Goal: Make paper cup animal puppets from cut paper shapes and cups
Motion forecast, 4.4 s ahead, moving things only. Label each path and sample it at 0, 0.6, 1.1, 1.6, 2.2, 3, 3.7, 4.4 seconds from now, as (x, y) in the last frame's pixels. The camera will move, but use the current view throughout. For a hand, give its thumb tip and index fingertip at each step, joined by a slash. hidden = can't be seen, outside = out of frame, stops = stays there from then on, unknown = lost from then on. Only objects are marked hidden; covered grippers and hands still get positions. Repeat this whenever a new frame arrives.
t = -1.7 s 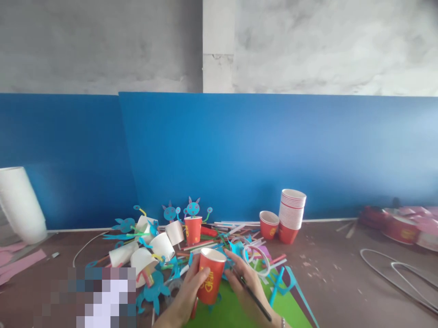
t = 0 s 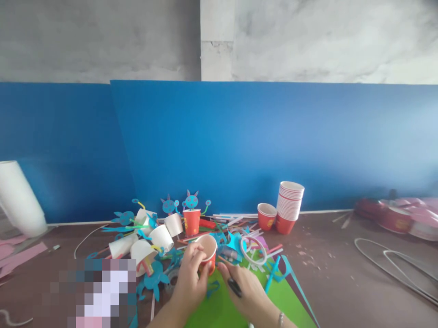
red paper cup: (207, 254) (207, 252) (207, 251) (204, 246) (199, 246) (193, 251) (209, 269) (219, 266)
black-handled scissors: (231, 281) (235, 269) (236, 267) (234, 274) (222, 301) stops
wooden stick: hidden hidden hidden hidden (239, 269) (252, 258) (253, 214) (246, 236)
left hand: (208, 261)/(210, 262) (207, 261)/(209, 263) (209, 260)/(209, 263) (204, 254)/(205, 257) (197, 243)/(184, 229) (194, 241)/(186, 230) (205, 258)/(216, 250) (226, 287)/(223, 251)
right hand: (221, 262)/(220, 280) (222, 259)/(221, 294) (221, 258)/(223, 295) (225, 264)/(228, 278) (237, 303)/(220, 279) (268, 261)/(269, 273) (248, 229)/(251, 239) (231, 243)/(234, 257)

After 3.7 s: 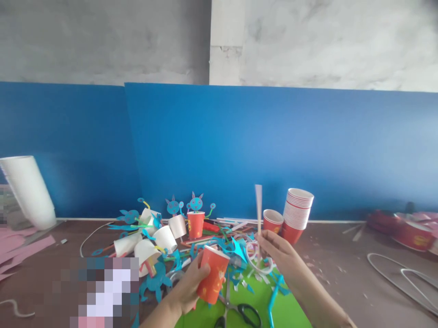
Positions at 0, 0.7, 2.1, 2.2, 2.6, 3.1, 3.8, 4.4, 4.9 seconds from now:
red paper cup: (213, 274) (222, 272) (223, 283) (223, 284) (225, 288) (226, 283) (222, 271) (213, 255) (201, 246)
wooden stick: (259, 220) (251, 242) (255, 250) (256, 250) (253, 262) (254, 252) (228, 243) (208, 239) (228, 278)
left hand: (210, 263)/(220, 255) (229, 295)/(227, 256) (226, 291)/(224, 261) (226, 292)/(224, 261) (225, 280)/(230, 265) (226, 282)/(226, 256) (225, 277)/(220, 253) (218, 263)/(209, 244) (208, 253)/(198, 240)
right hand: (254, 235)/(257, 246) (236, 248)/(238, 263) (234, 262)/(240, 270) (234, 264)/(239, 271) (236, 280)/(235, 291) (236, 268)/(239, 283) (227, 267)/(231, 274) (224, 274)/(236, 297) (231, 284)/(227, 286)

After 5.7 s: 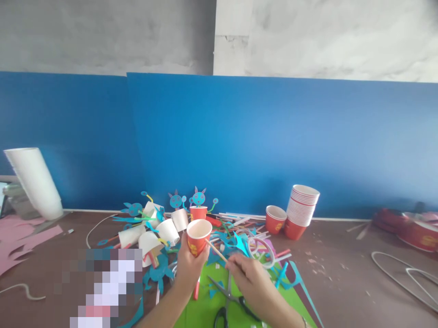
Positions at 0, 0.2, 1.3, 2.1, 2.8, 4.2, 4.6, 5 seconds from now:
red paper cup: (198, 238) (202, 239) (204, 241) (210, 245) (209, 248) stops
wooden stick: (231, 266) (234, 273) (235, 269) (237, 280) (235, 291) (241, 289) (234, 283) (233, 281)
left hand: (207, 243)/(199, 232) (210, 247)/(201, 234) (210, 247)/(203, 236) (215, 256)/(207, 238) (215, 259)/(208, 232) stops
right hand: (226, 262)/(231, 276) (222, 263)/(226, 273) (226, 262)/(230, 274) (224, 261)/(220, 277) (222, 271)/(220, 286) (225, 262)/(224, 275) (216, 267)/(223, 282) (218, 269)/(226, 283)

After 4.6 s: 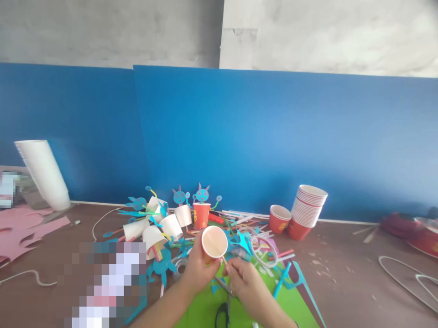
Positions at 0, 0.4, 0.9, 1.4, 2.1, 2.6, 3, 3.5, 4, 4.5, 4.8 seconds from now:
red paper cup: (214, 245) (214, 246) (214, 247) (213, 245) (203, 235) (208, 239) (217, 248) (223, 256) stops
black-handled scissors: (227, 298) (227, 298) (227, 298) (227, 298) (227, 298) (230, 300) (252, 260) (241, 272) stops
wooden stick: (236, 280) (235, 278) (235, 277) (233, 280) (253, 254) (261, 268) (261, 268) hidden hidden hidden hidden
left hand: (220, 257)/(213, 231) (219, 258)/(212, 231) (220, 259)/(213, 231) (220, 258)/(213, 232) (213, 242)/(201, 225) (216, 248)/(205, 227) (224, 262)/(217, 234) (227, 271)/(223, 239) (227, 272)/(223, 241) (226, 276)/(226, 246) (225, 275)/(224, 244)
right hand: (219, 264)/(225, 278) (220, 266)/(228, 280) (218, 266)/(227, 281) (219, 263)/(225, 279) (257, 254)/(254, 256) (249, 299)/(227, 272) (258, 262)/(238, 247) (248, 265)/(229, 255) (247, 266)/(230, 253) (253, 269)/(233, 259) (247, 268)/(228, 260)

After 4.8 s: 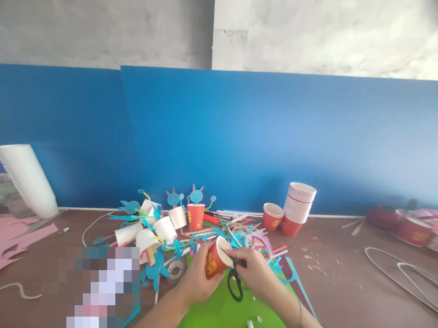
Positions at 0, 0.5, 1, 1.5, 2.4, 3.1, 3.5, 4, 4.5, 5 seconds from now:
red paper cup: (218, 257) (219, 258) (219, 257) (220, 258) (208, 244) (204, 240) (210, 245) (213, 248) (215, 250) (216, 250)
black-handled scissors: (235, 269) (236, 270) (235, 269) (237, 271) (239, 269) (232, 295) stops
wooden stick: hidden hidden hidden hidden hidden (252, 259) (292, 277) (255, 280) (257, 287) (265, 281)
left hand: (220, 274)/(219, 244) (220, 274)/(220, 244) (221, 272)/(219, 243) (220, 274)/(221, 245) (212, 253)/(202, 231) (211, 249)/(198, 228) (216, 256)/(205, 232) (219, 260)/(209, 234) (222, 263)/(212, 239) (223, 264)/(212, 239)
right hand: (241, 266)/(223, 259) (244, 267)/(225, 257) (239, 269)/(222, 259) (244, 268)/(225, 258) (250, 270)/(229, 253) (260, 262)/(253, 263) (253, 244)/(249, 246) (234, 261)/(228, 265) (233, 261)/(227, 269) (236, 257)/(230, 260)

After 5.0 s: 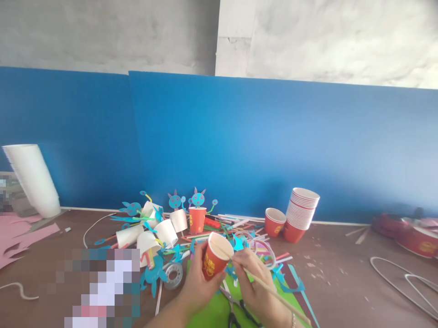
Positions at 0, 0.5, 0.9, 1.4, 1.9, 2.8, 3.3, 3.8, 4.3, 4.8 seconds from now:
red paper cup: (217, 255) (217, 253) (213, 248) (207, 246) (211, 250) (214, 249) (205, 244) (224, 261) (251, 308) (237, 274)
wooden stick: (268, 289) (266, 272) (252, 269) (232, 272) (227, 266) (244, 277) (233, 255) (222, 252) (259, 254) (255, 240)
left hand: (225, 270)/(213, 243) (223, 267)/(212, 241) (220, 259)/(210, 238) (210, 257)/(201, 233) (207, 266)/(204, 235) (210, 267)/(209, 236) (205, 251)/(196, 232) (221, 274)/(220, 248) (251, 310)/(256, 307) (237, 298)/(232, 257)
right hand: (237, 263)/(231, 266) (237, 259)/(232, 261) (228, 254)/(222, 257) (224, 254)/(218, 255) (221, 259)/(223, 263) (222, 254)/(225, 259) (236, 262)/(242, 276) (235, 263)/(246, 288) (255, 222)/(259, 236) (240, 247)/(242, 250)

